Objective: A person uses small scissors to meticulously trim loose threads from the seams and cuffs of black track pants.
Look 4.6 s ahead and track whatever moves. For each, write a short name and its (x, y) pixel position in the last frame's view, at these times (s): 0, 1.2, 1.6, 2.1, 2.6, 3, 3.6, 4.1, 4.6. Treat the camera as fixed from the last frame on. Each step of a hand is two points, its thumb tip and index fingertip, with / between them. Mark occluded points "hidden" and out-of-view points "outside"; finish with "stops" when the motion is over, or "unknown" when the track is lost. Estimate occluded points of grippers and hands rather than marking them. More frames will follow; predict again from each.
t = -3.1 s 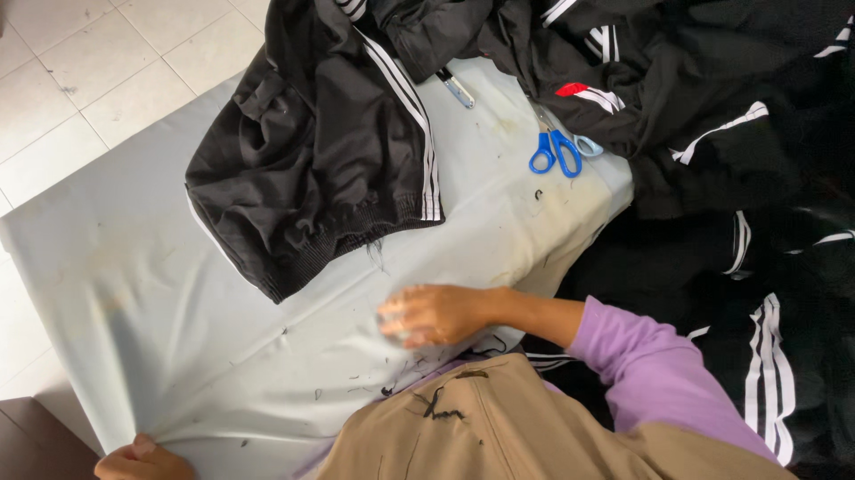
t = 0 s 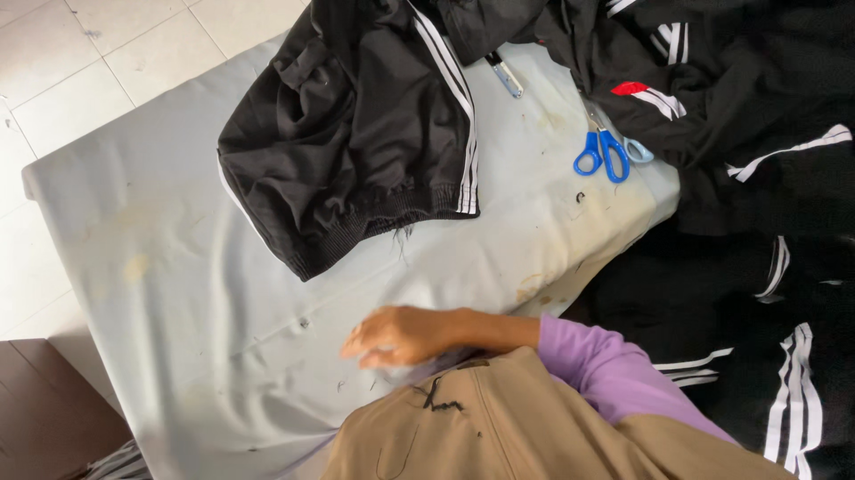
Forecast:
black track pants with white stripes: (354, 133) (347, 142) (355, 131) (352, 143) (355, 118) (363, 110) (358, 122) (359, 128) (355, 122)
left hand: (97, 437)/(78, 437) (305, 252)/(294, 229) (241, 215)/(250, 225) (268, 216)/(267, 219) (368, 231)/(369, 230) (380, 202)/(391, 187) (393, 203)/(407, 198) (403, 209)/(409, 205) (407, 201)/(404, 185)
right hand: (360, 365)/(343, 359) (489, 173)/(483, 165) (498, 151)/(503, 163) (496, 147)/(496, 144) (424, 227)/(417, 223) (454, 205)/(439, 190) (433, 212)/(433, 195) (437, 219)/(434, 217) (431, 219)/(430, 228)

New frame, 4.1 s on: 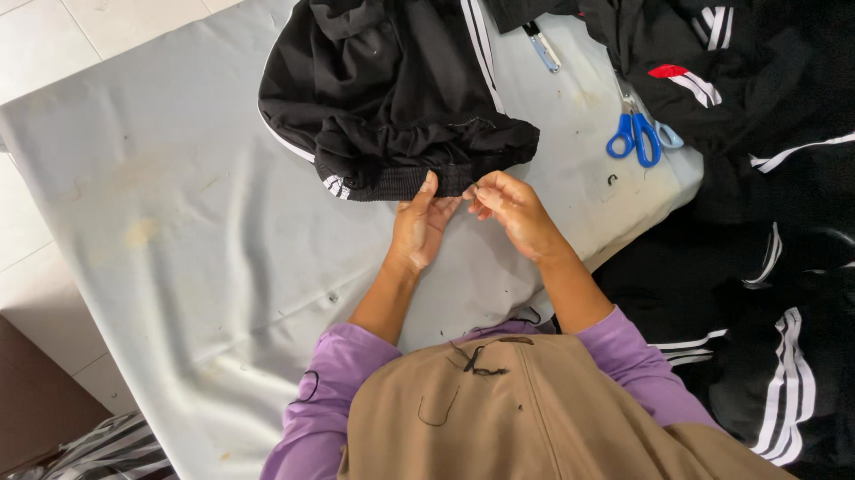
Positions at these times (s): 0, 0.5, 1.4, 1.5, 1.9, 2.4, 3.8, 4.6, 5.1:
small thread snips: (542, 48) (542, 48) (542, 48) (542, 48) (542, 48) (542, 48) (607, 117) (505, 143) (479, 180)
left hand: (434, 180)/(440, 176) (448, 170)/(441, 154) (449, 175)/(438, 159) (448, 175)/(438, 158) (450, 171)/(441, 154) (442, 172)/(430, 155) (437, 171)/(435, 162) (436, 175)/(436, 166) (439, 174)/(440, 167)
right hand: (478, 191)/(473, 189) (477, 190)/(474, 199) (466, 174)/(459, 178) (462, 175)/(461, 168) (465, 171)/(462, 174) (484, 270)/(475, 281) (591, 111)/(613, 97) (487, 158)/(489, 163) (448, 194)/(458, 160)

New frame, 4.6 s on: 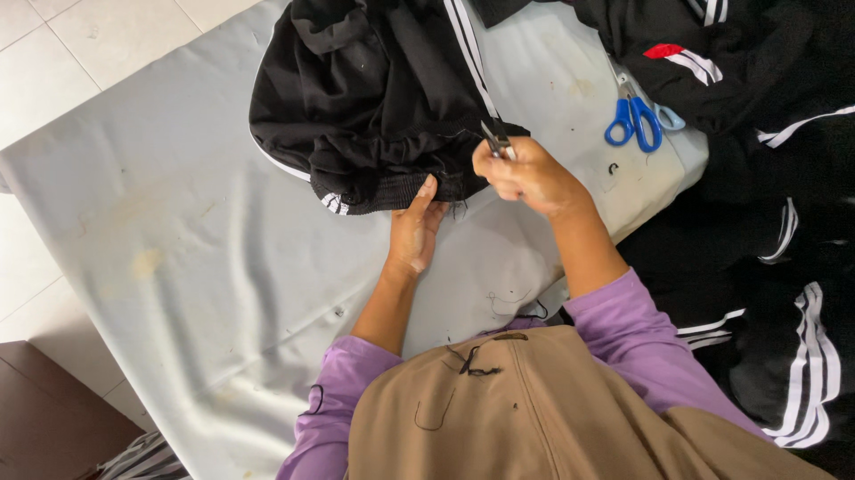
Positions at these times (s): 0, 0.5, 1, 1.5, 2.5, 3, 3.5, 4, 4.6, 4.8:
small thread snips: (500, 144) (476, 184) (480, 174) (476, 187) (469, 182) (472, 185) (479, 213) (485, 213) (474, 190) (469, 189)
right hand: (482, 161)/(485, 167) (446, 201)/(453, 167) (459, 172)/(459, 179) (457, 176)/(457, 182) (456, 181)/(457, 189) (458, 185)/(458, 193) (463, 213)/(466, 215) (476, 218)/(465, 198) (462, 190)/(450, 168) (460, 183)/(446, 168)

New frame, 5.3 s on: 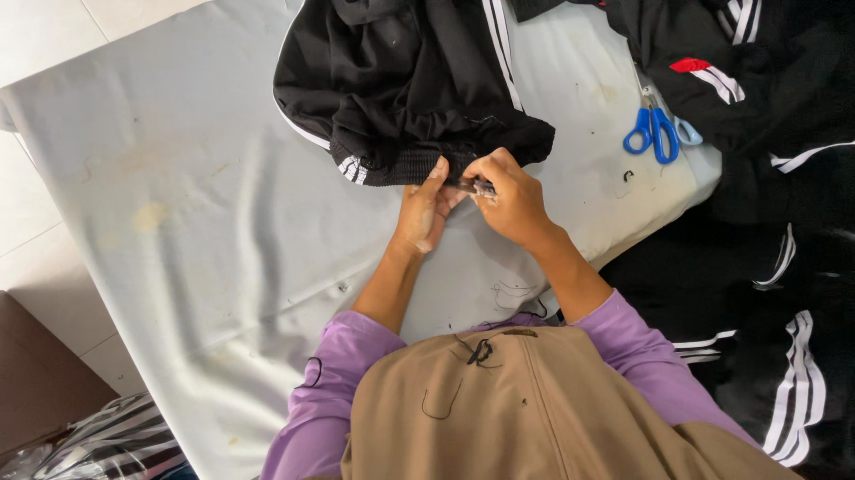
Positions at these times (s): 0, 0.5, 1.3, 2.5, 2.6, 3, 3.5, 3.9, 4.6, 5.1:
small thread snips: (477, 188) (495, 179) (513, 166) (505, 179) (502, 180) (499, 179) (506, 166) (498, 183) (491, 179) (514, 172)
left hand: (447, 160)/(455, 162) (448, 157)/(461, 167) (475, 176)/(467, 165) (447, 164)/(457, 161) (447, 165)/(457, 160) (448, 164)/(457, 160) (452, 165)/(458, 159) (473, 178)/(466, 165) (480, 177)/(473, 169) (475, 171)/(472, 168)
right hand: (466, 190)/(468, 176) (469, 195)/(494, 171) (487, 177)/(484, 178) (503, 181)/(497, 161) (497, 182)/(493, 162) (496, 180)/(490, 163) (495, 173)/(497, 148) (485, 181)/(491, 178) (490, 178)/(489, 180) (486, 187)/(485, 186)

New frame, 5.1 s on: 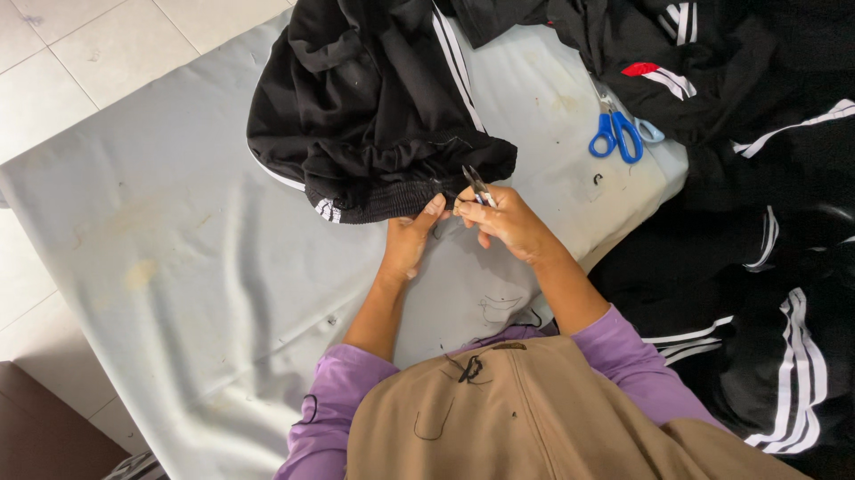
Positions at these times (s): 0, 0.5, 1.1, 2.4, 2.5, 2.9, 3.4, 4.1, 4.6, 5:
small thread snips: (481, 189) (486, 286) (475, 199) (471, 184) (477, 192) (471, 191) (477, 185) (482, 223) (484, 239) (479, 205)
left hand: (445, 192)/(443, 189) (434, 191)/(436, 192) (427, 193)/(434, 189) (432, 191)/(436, 189) (431, 191)/(435, 190) (440, 196)/(442, 194) (449, 195)/(445, 190) (439, 198)/(442, 197) (430, 197)/(439, 194) (427, 196)/(439, 194)
right hand: (457, 206)/(456, 205) (472, 297)/(455, 295) (474, 205)/(466, 183) (467, 190)/(462, 166) (458, 202)/(470, 177) (459, 196)/(460, 199) (456, 200)/(455, 202) (468, 235)/(467, 239) (479, 248)/(471, 230) (476, 214)/(479, 197)

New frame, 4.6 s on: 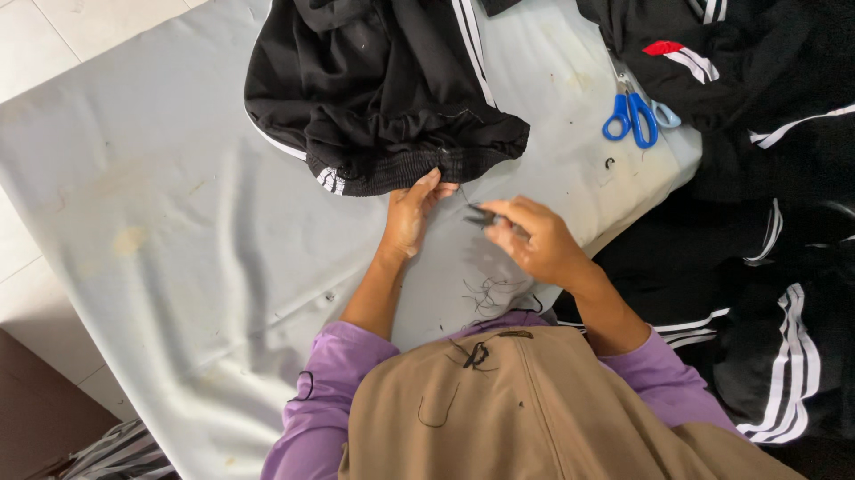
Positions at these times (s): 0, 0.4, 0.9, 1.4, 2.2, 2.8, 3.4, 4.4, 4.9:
small thread snips: (492, 220) (487, 185) (486, 183) (480, 180) (476, 284) (488, 184) (484, 183) (477, 185) (484, 199)
left hand: (436, 174)/(445, 172) (433, 173)/(445, 172) (433, 174)/(444, 172) (433, 175)/(444, 170) (440, 175)/(447, 176) (444, 187)/(447, 182) (454, 190)/(455, 184) (460, 202)/(463, 198) (460, 200)/(463, 192)
right hand: (486, 230)/(478, 210) (483, 195)/(487, 177) (478, 192)/(480, 176) (474, 184)/(475, 174) (477, 291)/(468, 288) (478, 193)/(486, 178) (475, 190)/(479, 178) (476, 187)/(479, 177) (471, 207)/(476, 202)

